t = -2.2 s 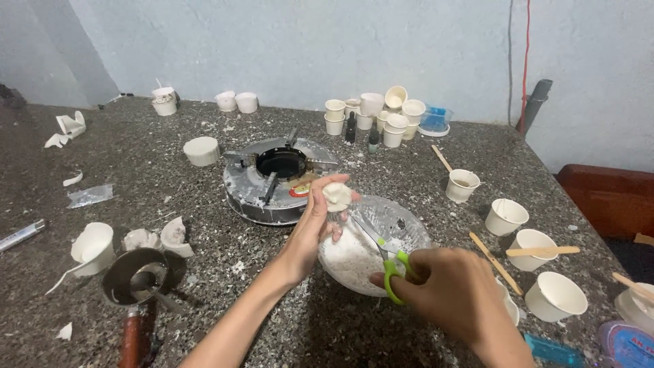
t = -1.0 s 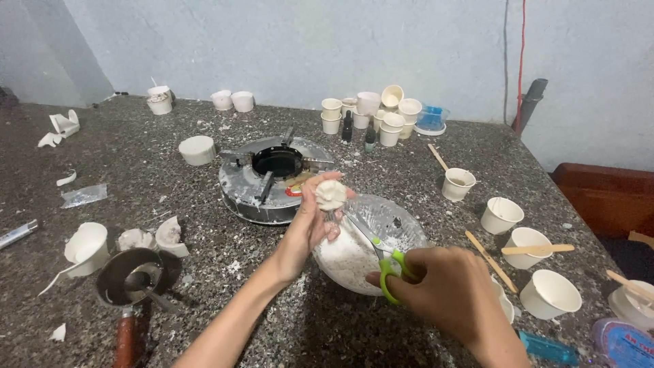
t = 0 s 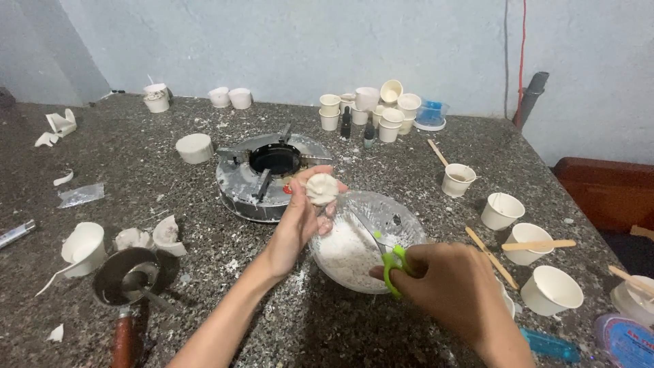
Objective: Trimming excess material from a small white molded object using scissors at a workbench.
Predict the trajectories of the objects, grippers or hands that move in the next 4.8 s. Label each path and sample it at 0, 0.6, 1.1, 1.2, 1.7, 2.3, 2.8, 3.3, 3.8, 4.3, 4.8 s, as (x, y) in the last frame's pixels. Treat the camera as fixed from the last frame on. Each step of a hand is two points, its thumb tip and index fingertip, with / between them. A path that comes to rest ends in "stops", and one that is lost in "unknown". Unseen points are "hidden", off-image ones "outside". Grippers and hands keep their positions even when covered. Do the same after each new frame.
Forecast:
small white molded candle with wick: (322, 188) (337, 199) (330, 196) (326, 194) (337, 200) (334, 199) (339, 200) (327, 197) (326, 198) (346, 219) (347, 212)
green-handled scissors: (381, 246) (378, 251) (380, 249) (380, 249) (379, 249) (385, 251) (381, 252) (382, 247) (383, 252) (382, 268) (386, 269)
left hand: (295, 182)/(334, 173) (317, 199)/(351, 190) (299, 184)/(343, 181) (295, 180)/(341, 178) (316, 193)/(349, 177) (312, 191)/(345, 175) (317, 195)/(345, 175) (287, 173)/(347, 171) (302, 178)/(345, 177) (324, 205)/(363, 199) (335, 202)/(363, 198)
right hand: (378, 271)/(434, 286) (368, 278)/(430, 290) (380, 269)/(430, 288) (379, 272)/(429, 291) (371, 278)/(432, 288) (390, 271)/(441, 284) (375, 280)/(437, 285) (388, 270)/(421, 290) (381, 277)/(430, 295) (381, 292)/(426, 305) (394, 291)/(432, 303)

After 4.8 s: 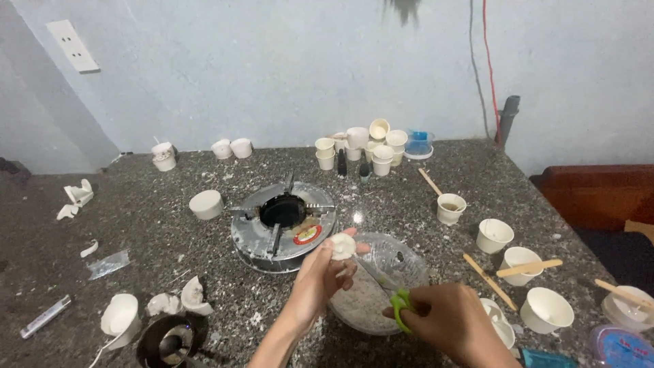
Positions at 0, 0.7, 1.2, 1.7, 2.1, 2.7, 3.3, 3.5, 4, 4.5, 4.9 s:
small white molded candle with wick: (342, 246) (340, 243) (336, 239) (330, 238) (335, 238) (329, 234) (327, 233) (326, 234) (324, 232) (330, 237) (326, 238)
green-handled scissors: (387, 289) (386, 294) (377, 290) stops
left hand: (330, 240)/(357, 229) (331, 243)/(354, 241) (329, 239)/(350, 227) (316, 232)/(341, 227) (326, 238)/(344, 227) (317, 232)/(336, 221) (312, 229)/(336, 220) (311, 228)/(333, 217) (311, 231)/(329, 218) (316, 232)/(341, 227) (308, 233)/(330, 229)
right hand: (397, 310)/(434, 320) (387, 314)/(426, 326) (387, 312)/(424, 324) (389, 313)/(425, 324) (384, 315)/(418, 325) (379, 307)/(425, 321) (386, 304)/(420, 320) (387, 304)/(423, 321) (376, 314)/(426, 323) (387, 310)/(416, 324) (385, 306)/(416, 320)

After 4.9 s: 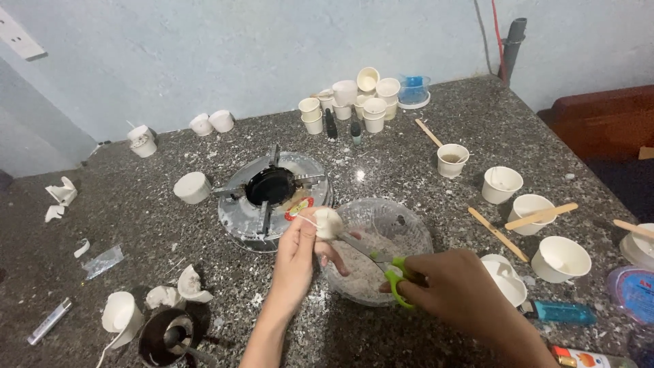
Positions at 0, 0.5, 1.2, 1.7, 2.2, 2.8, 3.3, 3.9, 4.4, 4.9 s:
small white molded candle with wick: (327, 223) (311, 214) (337, 225) (333, 222) (339, 229) (330, 228) (333, 226) (341, 229) (334, 225) (334, 225)
green-handled scissors: (382, 265) (398, 249) (385, 266) (389, 260) (386, 269) (386, 271) (388, 266) stops
left hand: (308, 221)/(330, 213) (296, 212)/(321, 209) (327, 225)/(341, 221) (322, 221)/(334, 218) (329, 228)/(343, 223) (320, 224)/(335, 223) (322, 223)/(334, 220) (334, 229)/(349, 226) (344, 243)/(344, 216) (345, 238)/(346, 216)
right hand: (395, 281)/(427, 291) (402, 268)/(432, 281) (388, 289)/(431, 295) (397, 281)/(438, 296) (399, 293)/(434, 300) (394, 284)/(435, 296) (389, 290)/(435, 299) (391, 291)/(437, 296) (393, 292)/(436, 296) (386, 289)/(437, 293)

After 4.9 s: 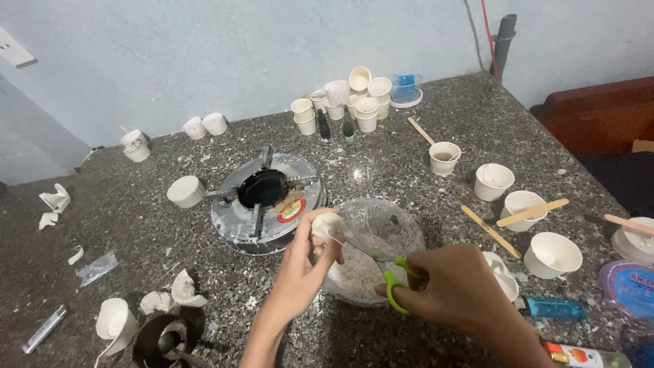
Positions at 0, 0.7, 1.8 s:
left hand: (338, 240)/(339, 217) (340, 237)/(334, 232) (342, 239)/(328, 230)

